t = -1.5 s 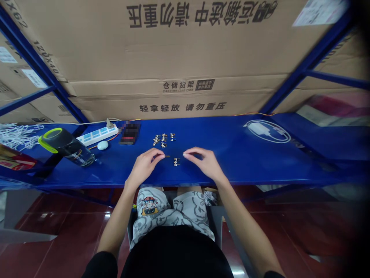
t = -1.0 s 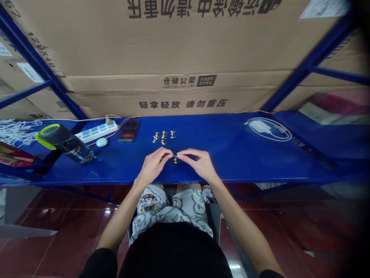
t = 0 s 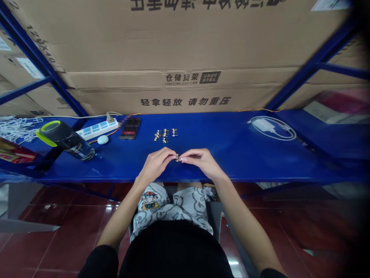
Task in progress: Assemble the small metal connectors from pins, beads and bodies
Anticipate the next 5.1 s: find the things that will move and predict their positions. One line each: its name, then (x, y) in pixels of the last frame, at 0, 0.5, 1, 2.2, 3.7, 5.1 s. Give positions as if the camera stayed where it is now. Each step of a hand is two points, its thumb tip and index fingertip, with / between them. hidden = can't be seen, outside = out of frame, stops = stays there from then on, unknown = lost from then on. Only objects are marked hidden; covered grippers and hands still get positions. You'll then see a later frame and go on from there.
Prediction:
right hand: (182, 160)/(180, 157) (182, 157)/(182, 156) (180, 160)/(179, 159) (184, 150)/(181, 151) (193, 152)/(186, 145) (189, 153)/(185, 145)

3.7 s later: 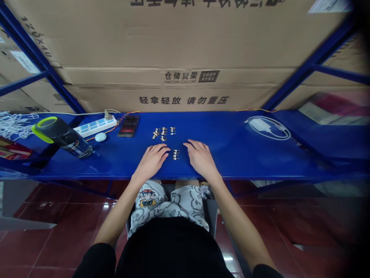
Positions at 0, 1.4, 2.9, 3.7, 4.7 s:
right hand: (190, 150)/(184, 143) (187, 152)/(183, 144) (187, 152)/(183, 144) (186, 152)/(183, 144) (175, 168)/(177, 150)

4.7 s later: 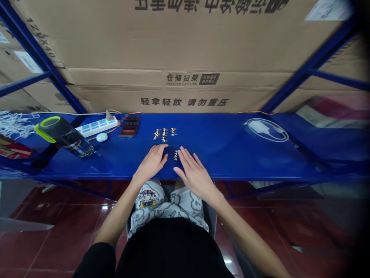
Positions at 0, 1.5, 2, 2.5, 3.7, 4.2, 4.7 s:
small brass connector pin: (176, 151) (173, 136) stops
small brass connector pin: (176, 155) (173, 139) stops
small brass connector pin: (176, 159) (172, 142) (173, 142) (173, 142) (173, 149) (174, 155) (174, 153)
small white bead: (176, 152) (173, 136) stops
right hand: (176, 168)/(178, 151) (176, 145)/(182, 130) (178, 148)/(177, 136) (180, 149)/(176, 136) (176, 151)/(174, 150) (177, 153)/(175, 155) (178, 152)/(175, 154)

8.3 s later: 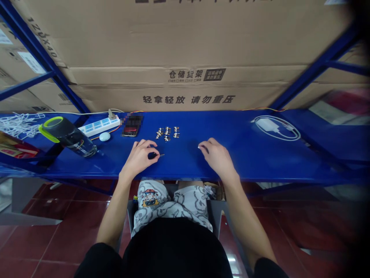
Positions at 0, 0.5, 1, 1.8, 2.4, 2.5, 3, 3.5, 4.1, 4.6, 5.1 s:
small brass connector pin: (176, 136) (176, 136) (176, 137) (174, 158) (175, 159) (175, 159) (172, 160) (159, 156) (160, 154) hidden hidden
small brass connector pin: (176, 131) (176, 131) (176, 131) (176, 131) (176, 131) (176, 131) (176, 131) (176, 131) (176, 131) (176, 133) (173, 157)
small white bead: (175, 136) (175, 136) (175, 137) hidden hidden hidden (183, 158) (199, 145) hidden hidden (199, 145)
left hand: (159, 155)/(158, 157) (158, 156)/(159, 152) (159, 153)/(163, 155) (174, 161)/(176, 158) (173, 160)/(174, 159) (173, 161)/(174, 160) (169, 160)/(170, 160) (156, 157)/(157, 158) (157, 155)/(161, 155) (165, 157)/(168, 158) (172, 159)/(174, 156)
right hand: (202, 147)/(198, 147) (181, 140)/(177, 136) (176, 137)/(174, 137) (176, 159)/(174, 161) (176, 161)/(175, 164) (176, 161)/(176, 164) (185, 158)/(182, 162) (201, 146)/(197, 147) (183, 136)/(178, 132) (177, 135)/(174, 133) (176, 158)/(173, 159)

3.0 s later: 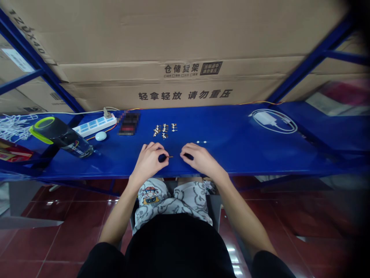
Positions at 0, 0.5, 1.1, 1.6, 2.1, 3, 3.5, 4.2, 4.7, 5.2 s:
small brass connector pin: (171, 157) (157, 154) (158, 152) hidden hidden hidden hidden hidden hidden hidden
small brass connector pin: (175, 130) (175, 130) (175, 130) (174, 130) (172, 154) (171, 158) stops
small white bead: (181, 155) (197, 141) hidden hidden (197, 141) stops
left hand: (167, 157)/(169, 158) (154, 155)/(155, 156) (155, 153)/(159, 153) (163, 154)/(166, 155) (170, 156)/(173, 153) (171, 160)/(171, 160) (172, 160)/(170, 160) (172, 160)/(173, 160) stops
right hand: (184, 155)/(181, 159) (199, 142)/(195, 143) (181, 132)/(175, 129) (175, 132)/(172, 130) (175, 155)/(172, 156) (174, 160)/(171, 162) stops

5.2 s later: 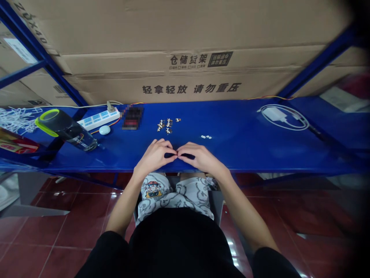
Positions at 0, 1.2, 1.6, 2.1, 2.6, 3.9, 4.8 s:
small brass connector pin: (177, 153) (179, 153) (179, 153) (179, 153) (175, 154) (161, 149) (161, 149)
left hand: (177, 156)/(177, 156) (178, 155)/(178, 156) (180, 156)/(178, 158) (180, 157)/(178, 158) (172, 152)/(175, 153) (153, 145)/(155, 142) (158, 143)/(159, 143)
right hand: (180, 157)/(177, 160) (182, 156)/(179, 158) (182, 157)/(180, 159) (185, 158)/(183, 160) (189, 154)/(187, 157) (200, 137)/(193, 137) (190, 127)/(183, 126)

